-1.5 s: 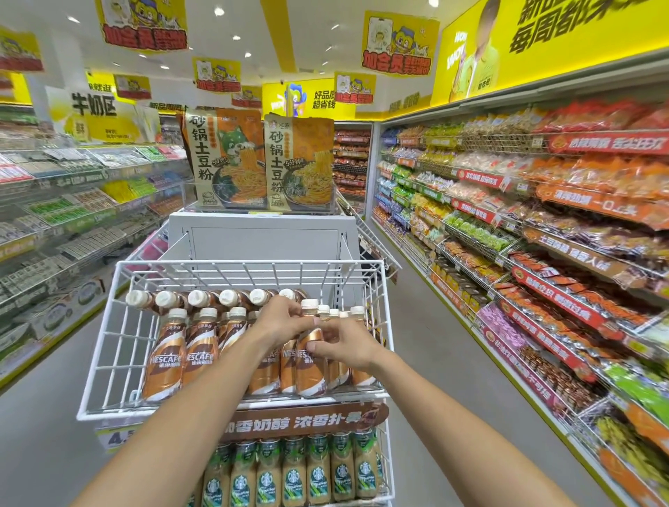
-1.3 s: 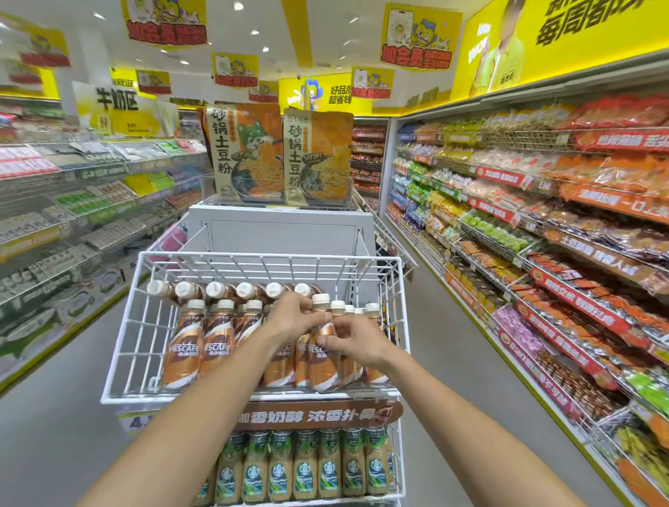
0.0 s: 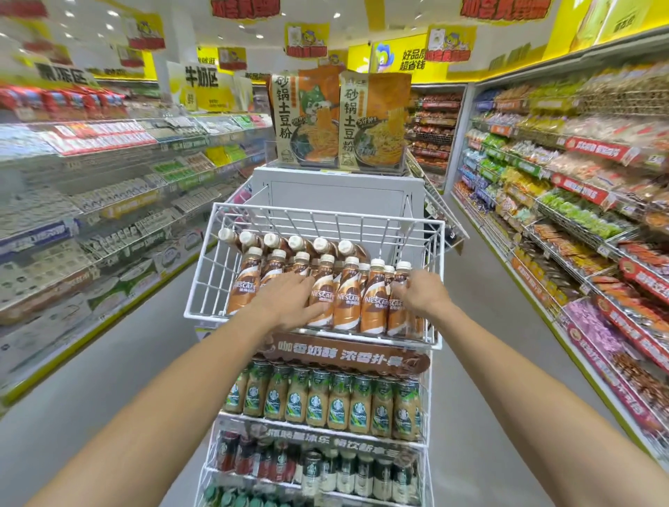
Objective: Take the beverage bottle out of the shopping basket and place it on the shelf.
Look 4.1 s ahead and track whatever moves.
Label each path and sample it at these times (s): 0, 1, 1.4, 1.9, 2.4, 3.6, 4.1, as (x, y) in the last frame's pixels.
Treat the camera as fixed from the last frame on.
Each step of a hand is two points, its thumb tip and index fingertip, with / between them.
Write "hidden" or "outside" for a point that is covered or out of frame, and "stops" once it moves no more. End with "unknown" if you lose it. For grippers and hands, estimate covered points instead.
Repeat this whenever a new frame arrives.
brown Nescafe coffee bottle: hidden outside outside outside outside (212, 274) (209, 276)
brown Nescafe coffee bottle: hidden outside outside outside outside (244, 278) (239, 281)
left hand: (329, 302)/(304, 296) outside outside outside outside (228, 241)/(223, 248) (231, 249)/(228, 243)
right hand: (392, 284)/(407, 297) outside outside outside outside (248, 227)/(257, 247) (234, 250)/(249, 257)

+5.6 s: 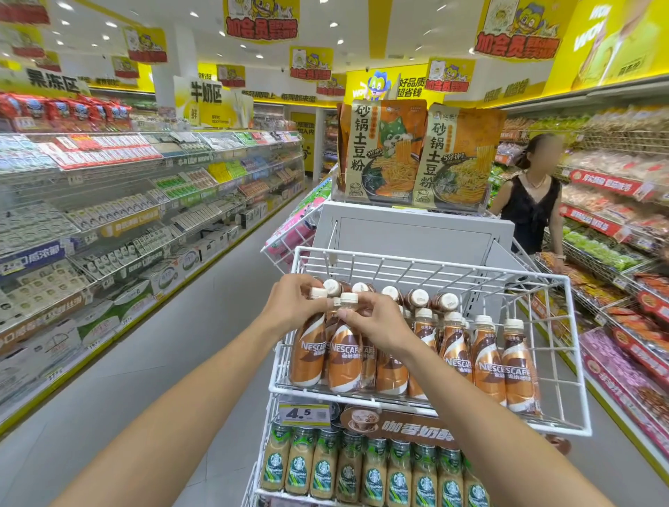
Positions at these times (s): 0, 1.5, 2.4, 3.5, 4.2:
brown Nescafe coffee bottle: (310, 341) (303, 346) (302, 324) stops
brown Nescafe coffee bottle: (346, 345) (348, 346) (356, 361) stops
left hand: (333, 302)/(324, 292) (330, 301)/(317, 306) outside/(362, 484) outside outside
right hand: (341, 312)/(341, 305) (342, 305)/(359, 322) outside/(446, 445) outside outside

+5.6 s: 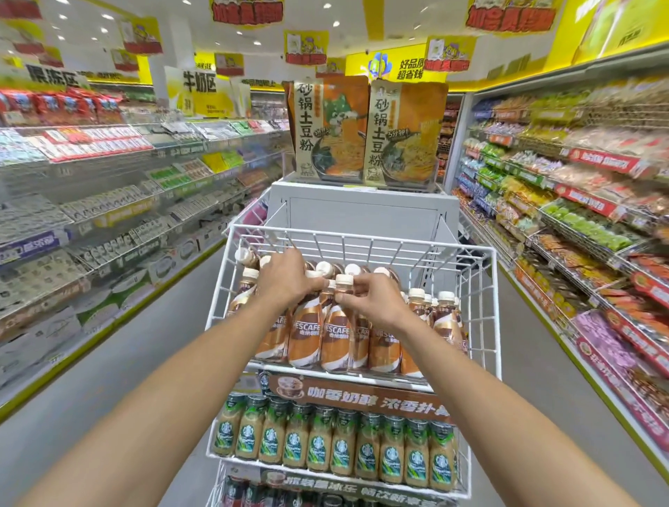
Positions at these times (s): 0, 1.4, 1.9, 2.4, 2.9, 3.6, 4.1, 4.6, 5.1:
brown Nescafe coffee bottle: (306, 326) (305, 311) stops
brown Nescafe coffee bottle: (338, 327) (341, 345) stops
brown Nescafe coffee bottle: outside outside outside outside outside outside (349, 359) (375, 334) (375, 331)
brown Nescafe coffee bottle: outside outside outside outside outside outside (400, 388) (408, 336) (408, 334)
left hand: (330, 283)/(299, 282) (323, 480)/(295, 441) outside outside outside outside (371, 331)/(336, 341) (398, 310)/(363, 306) (400, 310)/(365, 303)
right hand: (336, 296)/(343, 299) (351, 462)/(368, 396) outside outside outside outside (390, 333)/(404, 357) (400, 290)/(407, 309) (399, 292)/(410, 311)

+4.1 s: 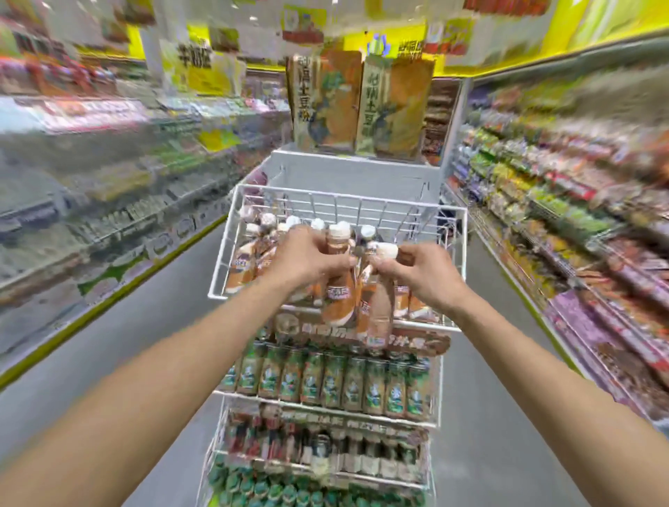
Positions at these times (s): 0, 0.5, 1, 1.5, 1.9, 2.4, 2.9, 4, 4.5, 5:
brown Nescafe coffee bottle: (338, 280) (360, 275) stops
brown Nescafe coffee bottle: (376, 296) (388, 278) stops
brown Nescafe coffee bottle: outside outside outside outside outside outside outside outside (319, 411) (405, 276)
brown Nescafe coffee bottle: outside outside outside outside outside outside outside outside (357, 397) (430, 280)
left hand: (356, 260)/(328, 267) (381, 256)/(351, 250) (382, 256)/(353, 249) (376, 257)/(360, 251) (368, 263)/(343, 271) (348, 389)/(315, 352) outside outside (329, 384)/(319, 393) (411, 240)/(403, 246)
right hand: (371, 259)/(380, 273) (383, 240)/(389, 257) (383, 242)/(391, 259) (383, 243)/(392, 261) (392, 248)/(403, 263) (387, 376)/(400, 331) outside/(354, 501) outside (355, 383)/(363, 371) (432, 243)/(433, 249)

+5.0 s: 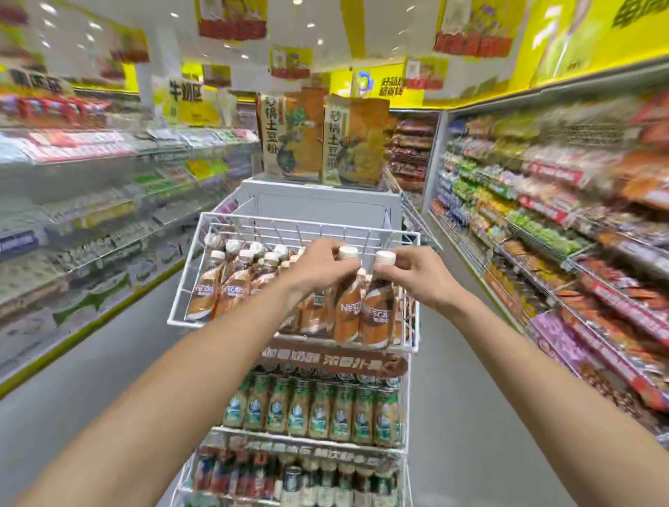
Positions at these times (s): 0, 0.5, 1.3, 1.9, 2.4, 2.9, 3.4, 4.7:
brown Nescafe coffee bottle: (316, 308) (316, 308) (316, 308) (316, 308) (316, 308) (342, 299) stops
brown Nescafe coffee bottle: (348, 298) (376, 301) (374, 307) stops
brown Nescafe coffee bottle: (378, 301) (402, 306) (400, 312) (406, 315) stops
left hand: (356, 264)/(348, 269) (391, 274)/(388, 273) (386, 273)/(386, 269) (313, 254)/(305, 246) (267, 257)/(249, 261) (300, 263)/(283, 263) (307, 263)/(292, 259) (307, 261)/(293, 264)
right hand: (375, 267)/(379, 272) (397, 271)/(400, 279) (394, 273)/(405, 275) (360, 259)/(377, 260) (341, 264)/(354, 269) (340, 265)/(350, 270) (340, 262)/(347, 266) (335, 265)/(344, 270)

